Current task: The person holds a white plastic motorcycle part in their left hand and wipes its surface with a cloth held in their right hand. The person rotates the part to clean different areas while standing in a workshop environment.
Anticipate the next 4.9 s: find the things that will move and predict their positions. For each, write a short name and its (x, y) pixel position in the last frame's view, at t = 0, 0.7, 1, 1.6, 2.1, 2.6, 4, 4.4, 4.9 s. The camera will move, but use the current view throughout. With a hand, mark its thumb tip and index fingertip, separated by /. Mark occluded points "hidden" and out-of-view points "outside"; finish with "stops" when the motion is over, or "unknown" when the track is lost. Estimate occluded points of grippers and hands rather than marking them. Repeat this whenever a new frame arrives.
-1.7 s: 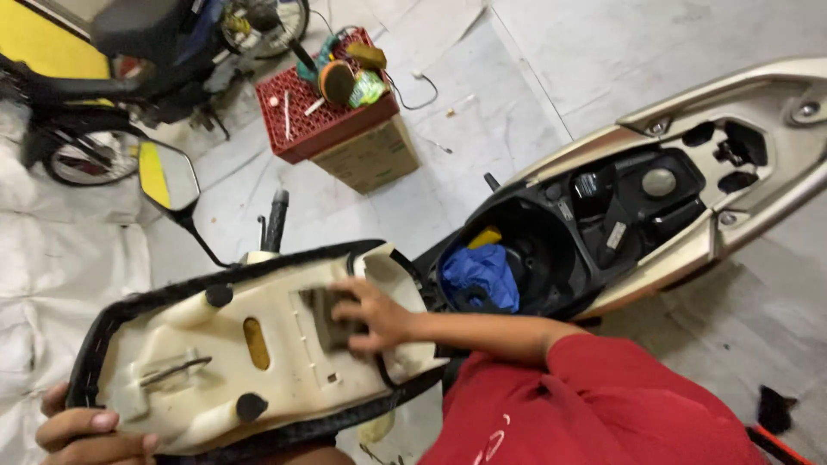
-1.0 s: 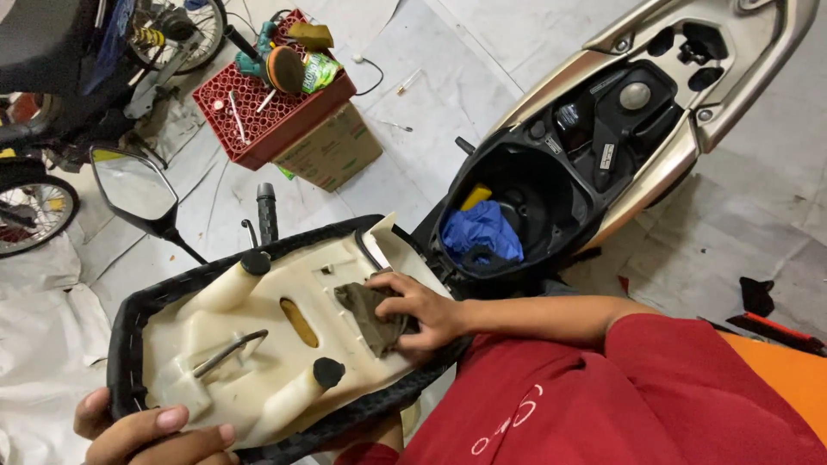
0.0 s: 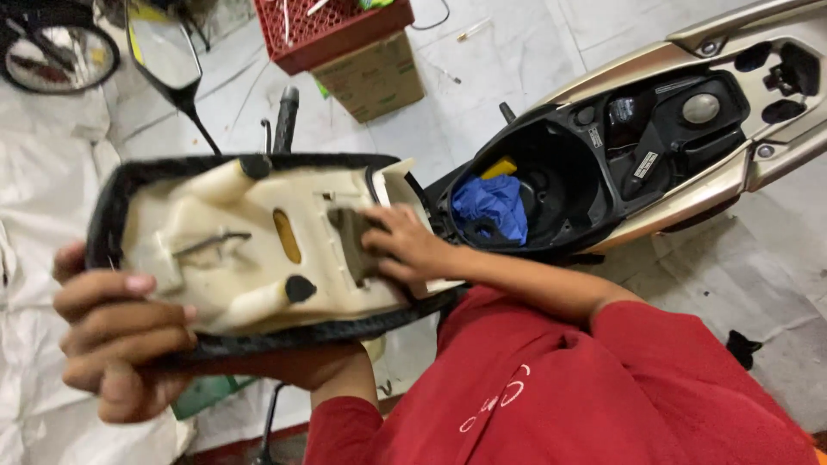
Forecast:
motorcycle seat with white plastic underside: (269, 252) (273, 256) (269, 259) (261, 257) (261, 250) (272, 247) (279, 230) (286, 229) (301, 216)
olive-brown wiping cloth: (354, 243) (365, 237) (366, 212) (374, 222) (377, 250) (376, 256) (372, 224) (373, 215) (383, 218)
left hand: (118, 355)/(187, 327) (135, 359)/(195, 327) (144, 354)/(208, 319) (151, 353)/(220, 311) (138, 361)/(210, 320) (130, 363)/(203, 326) (133, 347)/(207, 319) (132, 342)/(202, 315) (135, 326)/(212, 305)
right hand: (381, 265)/(368, 242) (383, 260)/(374, 235) (388, 240)/(378, 215) (388, 251)/(380, 224) (392, 262)/(385, 244) (393, 270)/(386, 255) (392, 247)/(384, 229) (396, 240)/(385, 219) (408, 236)/(399, 215)

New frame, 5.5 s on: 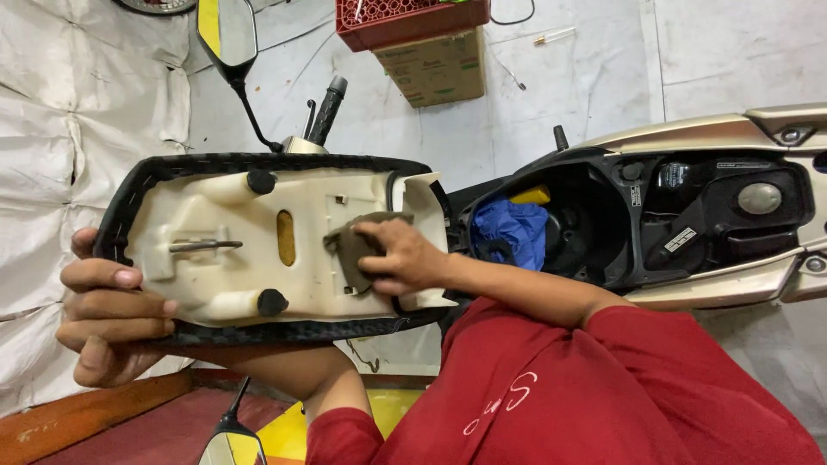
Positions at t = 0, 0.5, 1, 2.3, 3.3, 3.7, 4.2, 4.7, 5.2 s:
motorcycle seat with white plastic underside: (274, 245) (244, 253) (220, 269) (225, 271) (230, 264) (227, 269) (222, 273) (223, 268) (214, 267)
olive-brown wiping cloth: (358, 249) (354, 243) (357, 226) (361, 223) (350, 208) (356, 196) (356, 199) (349, 198) (341, 239)
left hand: (101, 334)/(158, 324) (56, 341)/(135, 324) (43, 350)/(132, 324) (55, 356)/(141, 326) (52, 347)/(137, 323) (52, 359)/(142, 327) (54, 359)/(144, 328) (50, 355)/(140, 326) (37, 360)/(129, 330)
right hand: (371, 277)/(364, 260) (363, 267)/(364, 244) (363, 253)/(367, 227) (361, 247)/(366, 226) (359, 240)/(362, 220) (363, 226)/(366, 209) (359, 221)/(367, 209) (357, 228)/(362, 211) (355, 264)/(358, 245)

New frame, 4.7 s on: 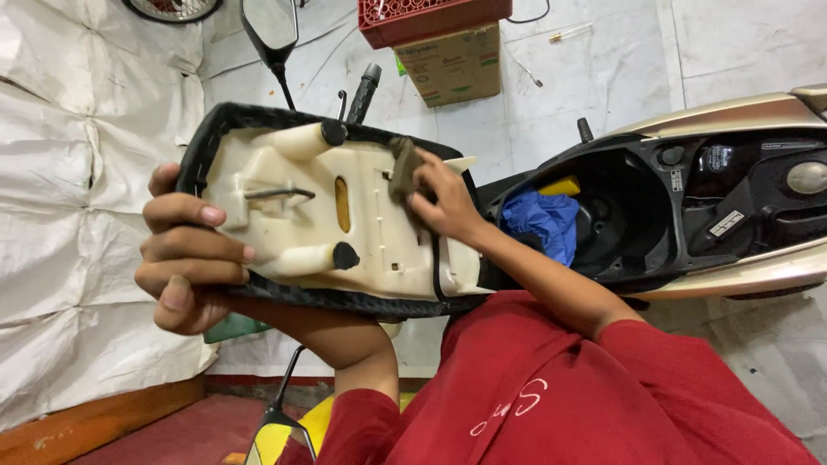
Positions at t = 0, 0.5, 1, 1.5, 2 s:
motorcycle seat with white plastic underside: (326, 211) (317, 210) (313, 221) (306, 225) (306, 223)
olive-brown wiping cloth: (404, 172) (397, 213) (394, 235) (397, 232) (400, 218)
left hand: (176, 283)/(248, 266) (163, 288)/(237, 270) (167, 301)/(238, 281) (166, 302)/(238, 282) (160, 299)/(232, 279)
right hand: (413, 201)/(417, 185) (411, 237)/(412, 219) (407, 263)/(408, 239) (412, 262)/(411, 236) (410, 236)/(413, 218)

